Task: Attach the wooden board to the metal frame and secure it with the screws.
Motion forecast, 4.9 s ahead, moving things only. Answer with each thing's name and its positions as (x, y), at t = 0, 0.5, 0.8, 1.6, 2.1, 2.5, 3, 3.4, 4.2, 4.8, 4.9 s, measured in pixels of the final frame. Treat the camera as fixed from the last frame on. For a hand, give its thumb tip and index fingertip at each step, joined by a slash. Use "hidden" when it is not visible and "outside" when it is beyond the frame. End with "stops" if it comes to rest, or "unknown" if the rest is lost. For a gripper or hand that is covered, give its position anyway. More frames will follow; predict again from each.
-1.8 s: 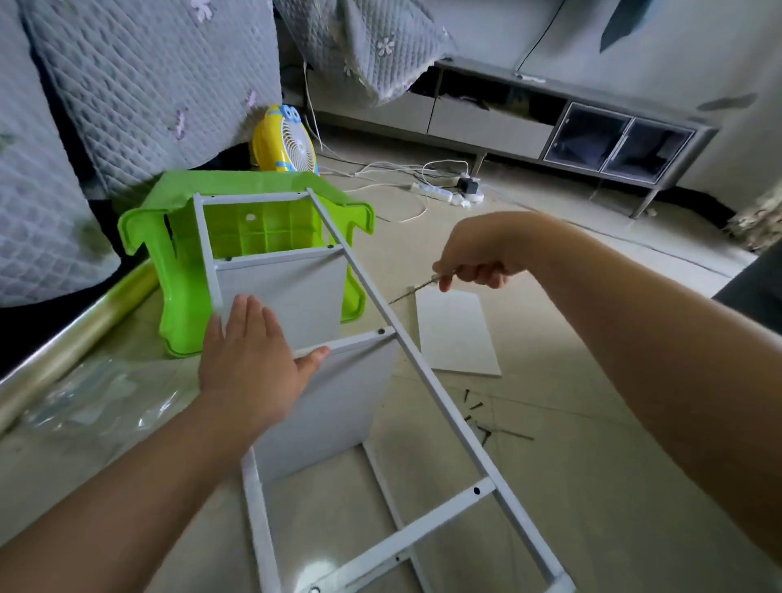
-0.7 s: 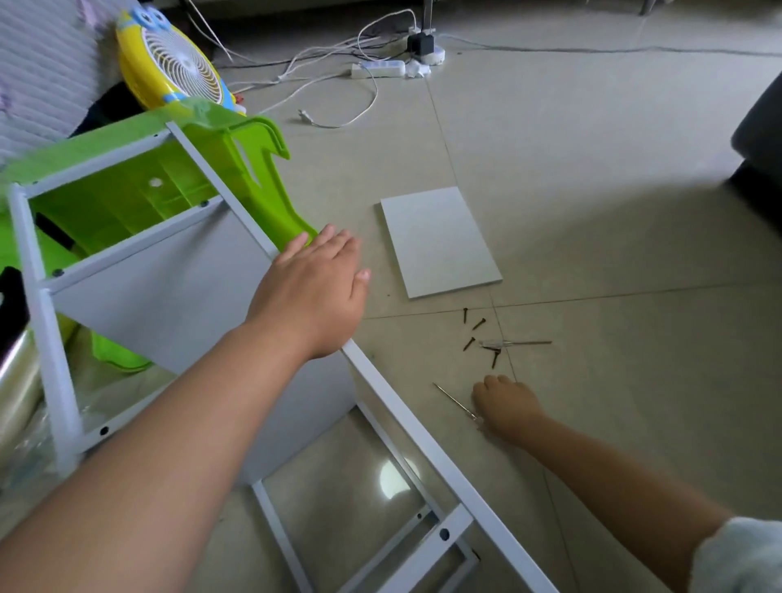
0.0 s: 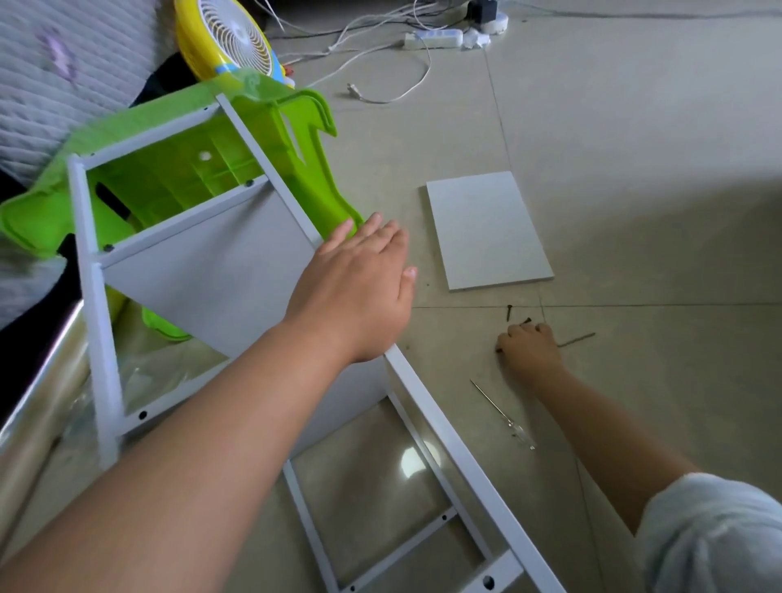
black screw: (500, 350) (454, 272) (323, 226) (235, 309) (120, 388) (115, 418) hidden hidden hidden (118, 416) (118, 416)
white metal rack frame with shelves: (269, 373) (269, 373) (269, 373) (256, 378) (240, 394) (236, 397) (229, 402) (228, 402) (229, 401) (237, 402) (237, 402)
left hand: (410, 253)/(406, 207) (386, 250)/(381, 215) (213, 350)/(191, 310) (155, 390)/(169, 373) (166, 460)/(107, 332) (168, 462)/(110, 333) (160, 485)/(99, 335) (161, 484)/(98, 333) (160, 484)/(97, 333) (372, 290)/(353, 218) (384, 285)/(362, 222)
right hand: (507, 340)/(500, 333) (460, 271)/(460, 269) (342, 223)/(344, 216) (259, 294)/(256, 293) (148, 363)/(152, 365) (102, 385)/(110, 378) (113, 393)/(131, 382) (75, 413)/(130, 374) (79, 406)/(122, 377) (481, 317)/(489, 330) (494, 362)/(507, 369)

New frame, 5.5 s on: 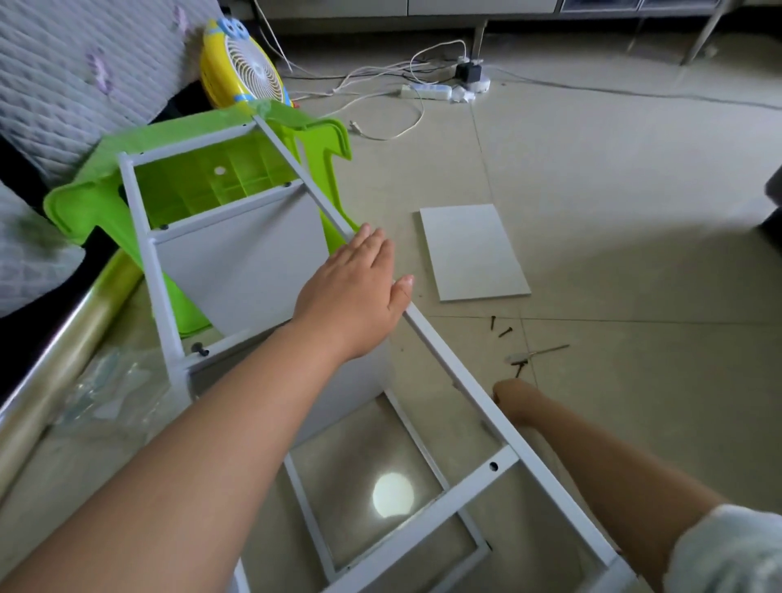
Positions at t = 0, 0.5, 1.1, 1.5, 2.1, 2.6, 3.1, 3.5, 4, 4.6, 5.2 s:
clear-handled screwdriver: (495, 428) (430, 209) (76, 288) (73, 311) (78, 311) (97, 295) (81, 304) (92, 300) (104, 301) (81, 304) (57, 308)
white metal rack frame with shelves: (293, 348) (293, 348) (275, 360) (274, 360) (274, 360) (271, 355) (270, 358) stops
left hand: (406, 271)/(389, 229) (360, 285)/(338, 223) (227, 418)/(174, 310) (226, 414)/(167, 304) (228, 417)/(170, 303) (226, 415)/(169, 303) (225, 415)/(170, 303) (225, 414)/(168, 301) (228, 418)/(170, 303) (226, 418)/(165, 303) (227, 410)/(162, 301)
right hand: (492, 410)/(499, 415) (438, 205)/(442, 203) (143, 213)/(150, 229) (118, 229)/(138, 231) (119, 238)/(145, 238) (135, 210)/(155, 232) (104, 245)/(117, 242) (86, 249)/(123, 245) (70, 251)/(148, 231) (108, 244)/(128, 239) (88, 251)/(104, 235)

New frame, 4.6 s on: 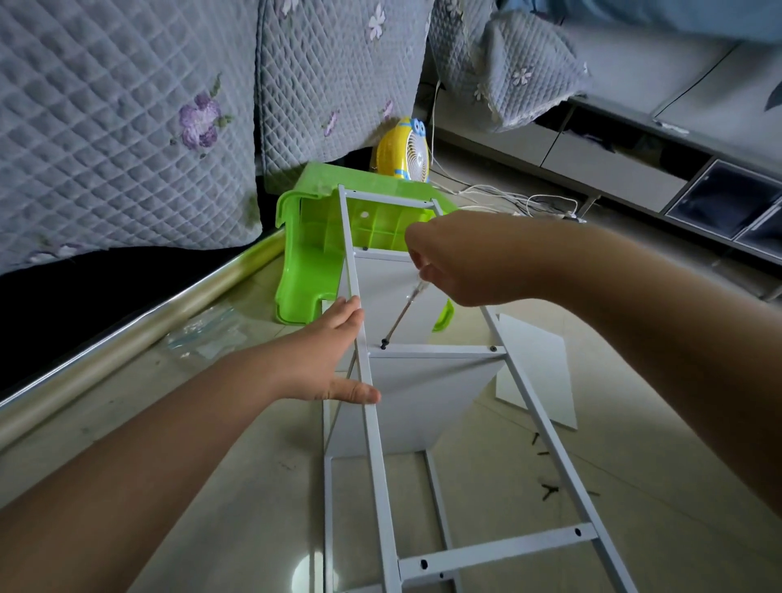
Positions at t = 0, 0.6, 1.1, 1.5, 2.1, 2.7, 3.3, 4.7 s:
right hand: (418, 264)/(421, 264) (407, 262)/(422, 259) (385, 262)/(410, 269) (411, 261)/(399, 257) (380, 259)/(403, 269) (388, 263)/(417, 266) (397, 266)/(410, 268) (410, 279)/(408, 271)

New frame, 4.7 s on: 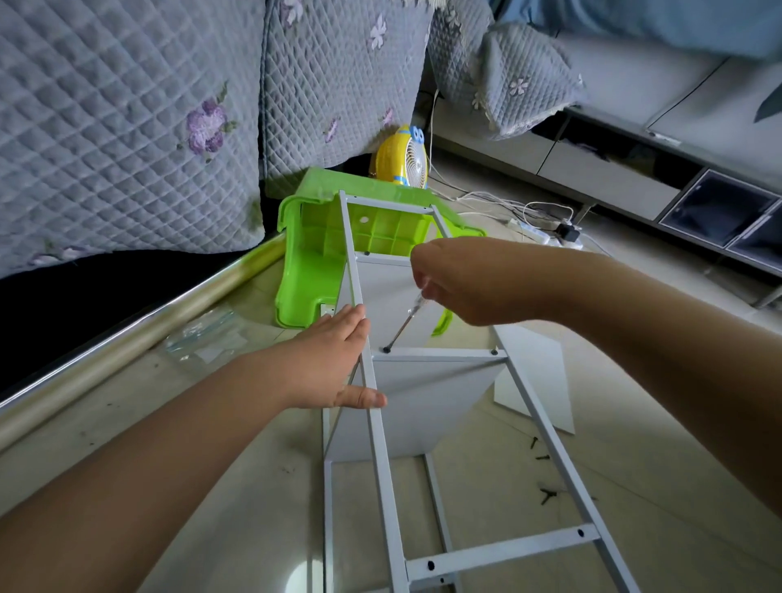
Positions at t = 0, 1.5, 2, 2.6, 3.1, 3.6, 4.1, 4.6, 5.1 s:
clear-handled screwdriver: (415, 307) (415, 318) (419, 321) (412, 311) (420, 318) (435, 323) (514, 279) (533, 471) (511, 496)
white metal rack frame with shelves: (428, 379) (427, 376) (430, 381) (435, 382) (434, 381) (432, 383) (425, 383) (410, 381) (406, 384)
left hand: (386, 398)/(365, 309) (373, 419)/(365, 308) (383, 420)/(370, 309) (397, 421)/(376, 311) (396, 418)/(375, 309) (413, 437)/(374, 311) (451, 393)/(418, 309) (565, 385)/(528, 369) (565, 386)/(531, 368)
right hand: (415, 284)/(412, 276) (404, 297)/(423, 283) (410, 297)/(428, 290) (407, 295)/(432, 309) (402, 305)/(415, 291) (431, 307)/(459, 332) (521, 278)/(540, 303) (546, 479)/(544, 488) (524, 510)/(523, 516)

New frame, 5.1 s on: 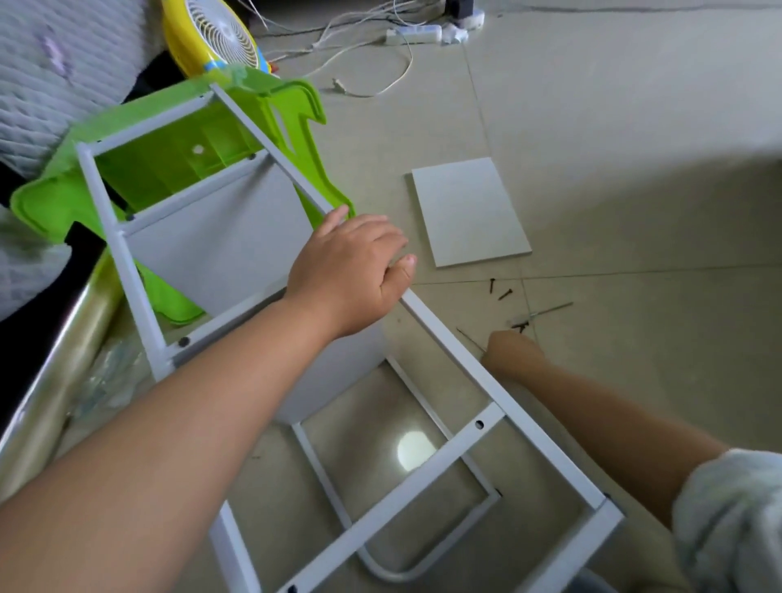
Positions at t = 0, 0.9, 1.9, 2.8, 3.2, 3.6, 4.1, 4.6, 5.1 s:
white wooden board: (469, 212) (469, 212) (470, 211) (488, 175) (565, 140) (559, 251) (566, 336) (529, 424) (509, 382)
white metal rack frame with shelves: (281, 336) (282, 318) (279, 319) (279, 319) (279, 319) (279, 319) (279, 319) (292, 322) (259, 294)
left hand: (414, 255)/(403, 236) (366, 192)/(333, 187) (457, 278)/(443, 267) (495, 229)/(462, 213) (526, 161)/(500, 159) (537, 232)/(498, 213) (516, 501)/(446, 351) (460, 454)/(406, 412) (362, 439)/(312, 449)
right hand: (494, 359)/(496, 365) (475, 252)/(479, 262) (526, 254)/(523, 249) (542, 147)/(549, 156) (636, 42)/(659, 91) (649, 174)/(677, 162) (646, 292)/(710, 274) (574, 383)/(620, 373) (564, 329)/(581, 315)

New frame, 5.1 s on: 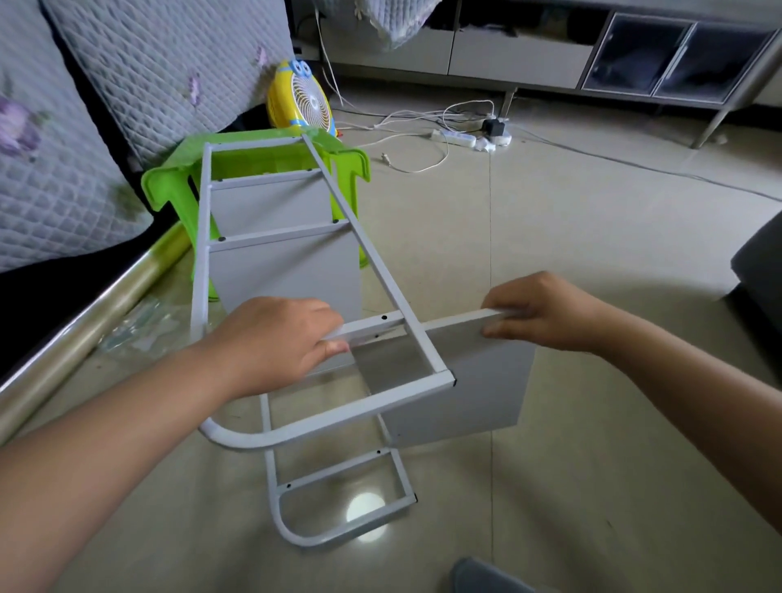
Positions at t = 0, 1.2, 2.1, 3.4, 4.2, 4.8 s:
white wooden board: (448, 379) (432, 428) (343, 428) (384, 392) (365, 404) (346, 412)
white metal rack frame with shelves: (293, 275) (305, 302) (296, 306) (327, 287) (321, 290) (318, 293)
left hand: (345, 341)/(312, 350) (377, 370)/(357, 365) (320, 398)/(314, 395) (397, 354)/(375, 345) (362, 373)/(350, 355) (366, 374)/(339, 370)
right hand: (479, 327)/(492, 323) (481, 388)/(478, 380) (413, 380)/(419, 377) (448, 360)/(456, 359) (427, 361)/(428, 360) (410, 378)/(410, 368)

